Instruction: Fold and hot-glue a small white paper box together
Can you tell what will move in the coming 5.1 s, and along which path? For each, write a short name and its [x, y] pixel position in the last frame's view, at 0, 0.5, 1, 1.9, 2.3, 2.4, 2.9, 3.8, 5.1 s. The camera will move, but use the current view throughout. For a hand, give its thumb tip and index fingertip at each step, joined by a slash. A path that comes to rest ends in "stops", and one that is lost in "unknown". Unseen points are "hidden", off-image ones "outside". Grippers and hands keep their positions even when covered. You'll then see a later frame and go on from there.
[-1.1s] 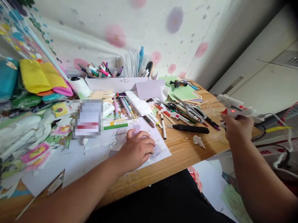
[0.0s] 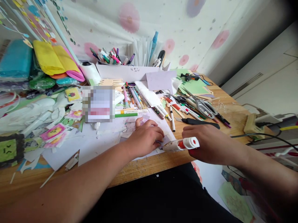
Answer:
white hot glue gun: [183, 144] [191, 140] [195, 138] [254, 109] [240, 109] stops
small white paper box: [161, 144] [162, 143] [163, 142] [165, 138] [166, 140] [165, 140] [166, 141] [168, 139] [164, 140]
left hand: [159, 143]/[163, 145] [159, 143]/[163, 145] [158, 142]/[163, 145] [156, 138]/[160, 142] [158, 140]/[162, 145] [158, 140]/[162, 145] [165, 157]/[163, 145] [164, 152]/[164, 148] [158, 147]/[157, 151]
right hand: [192, 146]/[192, 148] [201, 144]/[201, 145] [205, 143]/[203, 144] [239, 109]/[239, 109] [244, 111]/[255, 107] [227, 120]/[234, 117] [175, 143]/[173, 143] [175, 140]/[175, 142] [168, 142]/[167, 142]

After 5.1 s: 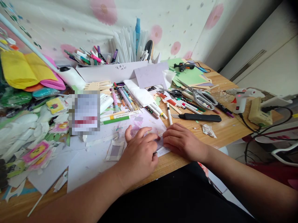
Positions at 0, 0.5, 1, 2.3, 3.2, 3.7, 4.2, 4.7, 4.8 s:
small white paper box: [160, 143] [158, 144] [156, 144] [158, 142] [161, 137] [153, 124] [142, 127] [141, 126] [139, 123]
left hand: [153, 152]/[153, 157] [152, 153]/[151, 157] [154, 152]/[149, 151] [148, 149]/[154, 147] [154, 140]/[152, 137] [152, 130]/[147, 127] [142, 122]/[134, 134] [141, 118]/[141, 124] [139, 116]/[138, 121]
right hand: [164, 146]/[163, 145] [159, 147]/[163, 146] [159, 142]/[162, 145] [180, 157]/[174, 142] [185, 136]/[178, 138] [159, 130]/[159, 132] [145, 121]/[151, 124] [153, 113]/[155, 121] [152, 115]/[153, 121]

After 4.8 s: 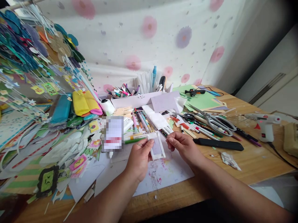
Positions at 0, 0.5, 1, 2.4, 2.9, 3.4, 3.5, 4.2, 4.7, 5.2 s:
white hot glue gun: [265, 121] [265, 121] [265, 121] [265, 121] [265, 121] [268, 117] [258, 125] [202, 164] [198, 159] [195, 153]
small white paper box: [156, 146] [154, 143] [157, 143] [173, 171] [177, 167] [172, 164] stops
left hand: [156, 139]/[155, 143] [152, 137]/[150, 139] [155, 139]/[153, 145] [169, 168]/[169, 166] [172, 185]/[183, 182] [170, 178]/[170, 182] [170, 177]/[170, 180] [169, 176]/[172, 177] stops
right hand: [167, 139]/[168, 144] [165, 143]/[163, 143] [163, 148]/[166, 148] [177, 159]/[172, 150] [276, 129]/[295, 127] [250, 126]/[248, 126] [237, 135]/[235, 133] [216, 167]/[215, 171] [213, 162]/[212, 164] [208, 157]/[207, 158]

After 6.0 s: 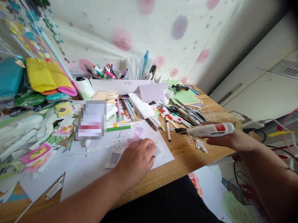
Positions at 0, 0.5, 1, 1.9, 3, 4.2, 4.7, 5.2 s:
white hot glue gun: [212, 130] [218, 121] [224, 111] stops
small white paper box: [157, 150] [151, 150] [144, 134] [141, 130] [139, 133] [142, 135] stops
left hand: [151, 157]/[153, 155] [149, 151]/[151, 149] [151, 136]/[150, 133] [147, 133]/[146, 131] [147, 136]/[147, 137] [149, 137]/[150, 137] [149, 134]/[147, 134] [151, 137]/[149, 137]

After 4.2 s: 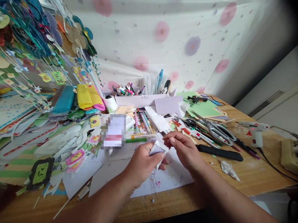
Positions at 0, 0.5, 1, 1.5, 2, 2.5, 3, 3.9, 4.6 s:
small white paper box: [159, 149] [157, 148] [159, 150] [157, 149] [158, 149] [157, 151] [157, 138] [162, 134] [161, 136]
left hand: [166, 153]/[167, 152] [166, 150]/[164, 149] [168, 153]/[166, 152] [161, 153]/[155, 160] [159, 147]/[160, 153] [159, 148]/[160, 155] [165, 149]/[165, 147] [157, 139]/[161, 145] [159, 142]/[156, 147]
right hand: [170, 139]/[165, 142] [162, 145]/[167, 151] [164, 144]/[168, 151] [166, 147]/[165, 146] [166, 151]/[166, 154] [163, 150]/[165, 147] [169, 141]/[172, 138] [170, 139]/[171, 144] [164, 144]/[168, 149]

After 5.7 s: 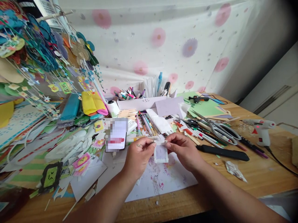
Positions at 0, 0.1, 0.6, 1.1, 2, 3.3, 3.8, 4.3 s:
small white paper box: [161, 151] [160, 151] [165, 152] [166, 151] [166, 153] [164, 152] [155, 141] [149, 140]
left hand: [156, 143]/[154, 148] [156, 142]/[154, 148] [158, 144]/[158, 148] [160, 147]/[159, 144] [158, 148]/[159, 148] [158, 144]/[158, 144] [162, 144]/[157, 142] [153, 139]/[149, 149]
right hand: [165, 144]/[166, 144] [166, 143]/[165, 143] [166, 143]/[169, 144] [170, 143]/[172, 144] [170, 146]/[172, 147] [166, 144]/[168, 145] [206, 118]/[204, 116] unknown

